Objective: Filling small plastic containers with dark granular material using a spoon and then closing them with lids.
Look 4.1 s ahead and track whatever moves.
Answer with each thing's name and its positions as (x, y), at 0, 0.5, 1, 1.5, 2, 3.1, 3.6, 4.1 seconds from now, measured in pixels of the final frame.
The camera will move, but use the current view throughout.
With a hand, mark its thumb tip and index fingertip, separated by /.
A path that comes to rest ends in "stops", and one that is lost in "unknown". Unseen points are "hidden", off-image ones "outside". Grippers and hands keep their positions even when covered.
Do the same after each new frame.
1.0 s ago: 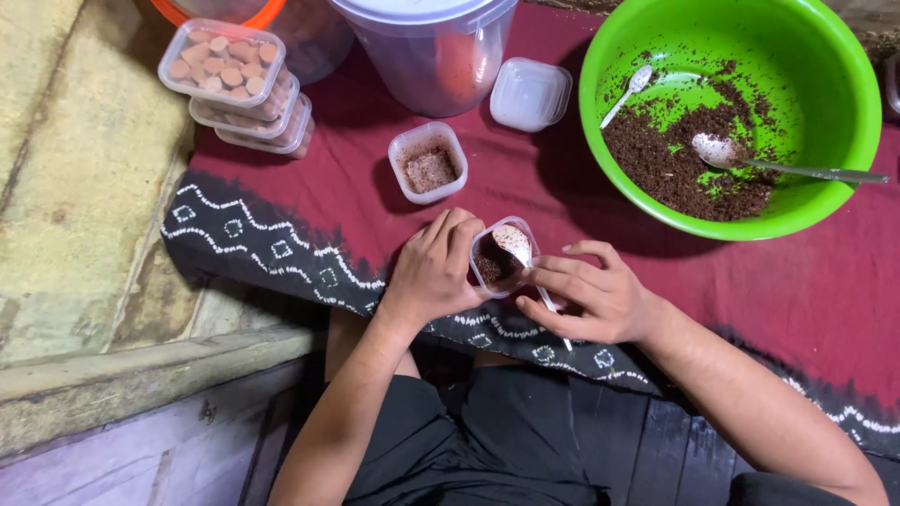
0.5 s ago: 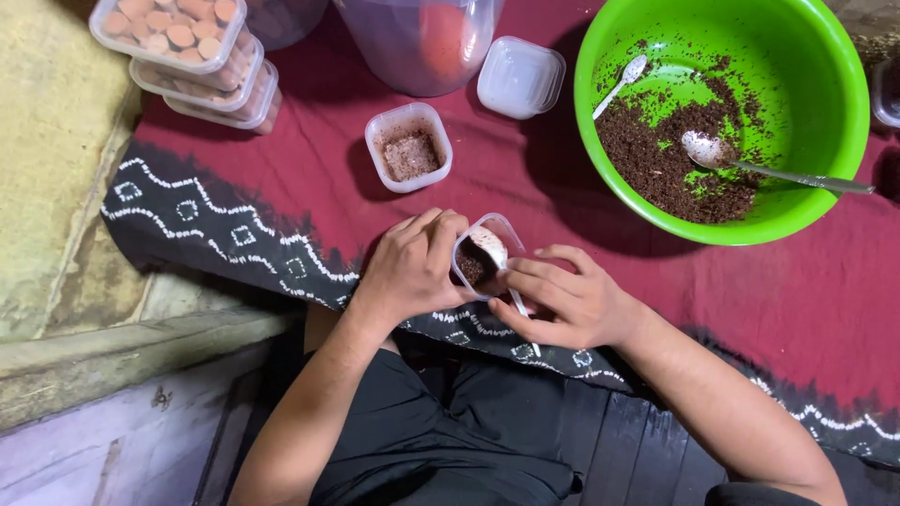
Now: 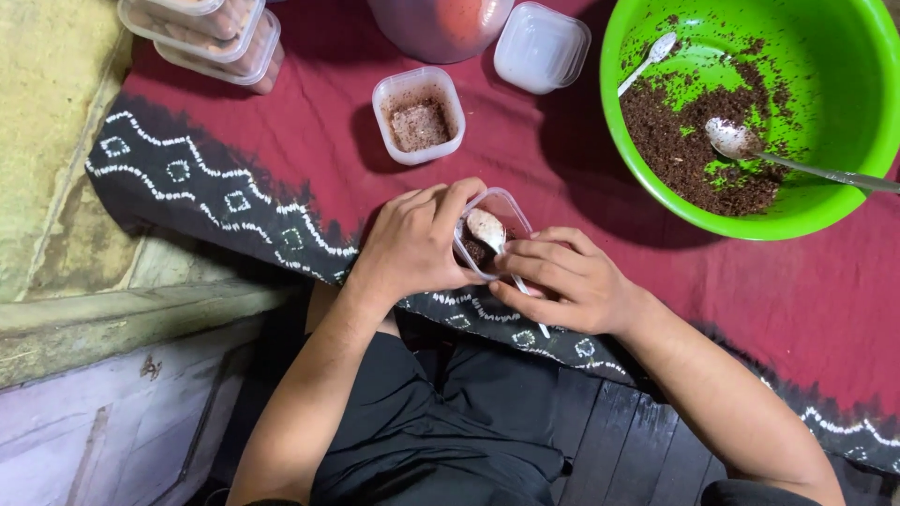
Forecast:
small clear plastic container with dark granules: (491, 233) (494, 237) (498, 229) (500, 229) (498, 229) (495, 227) (493, 214) (492, 212)
white plastic spoon: (512, 270) (522, 273) (526, 254) (517, 268) (519, 256) (518, 248) (522, 244) (527, 243)
left hand: (503, 283)/(481, 189) (507, 275)/(489, 195) (485, 250)/(486, 194) (471, 244)/(489, 192) (473, 243)/(488, 189) (479, 257)/(490, 187) (498, 231)/(475, 185) (493, 226)/(472, 185)
right hand: (511, 294)/(497, 294) (529, 301)/(510, 305) (527, 278)/(513, 280) (522, 291)/(505, 296) (527, 277)/(506, 279) (538, 284)/(509, 272) (536, 279)/(508, 262) (539, 272)/(513, 268)

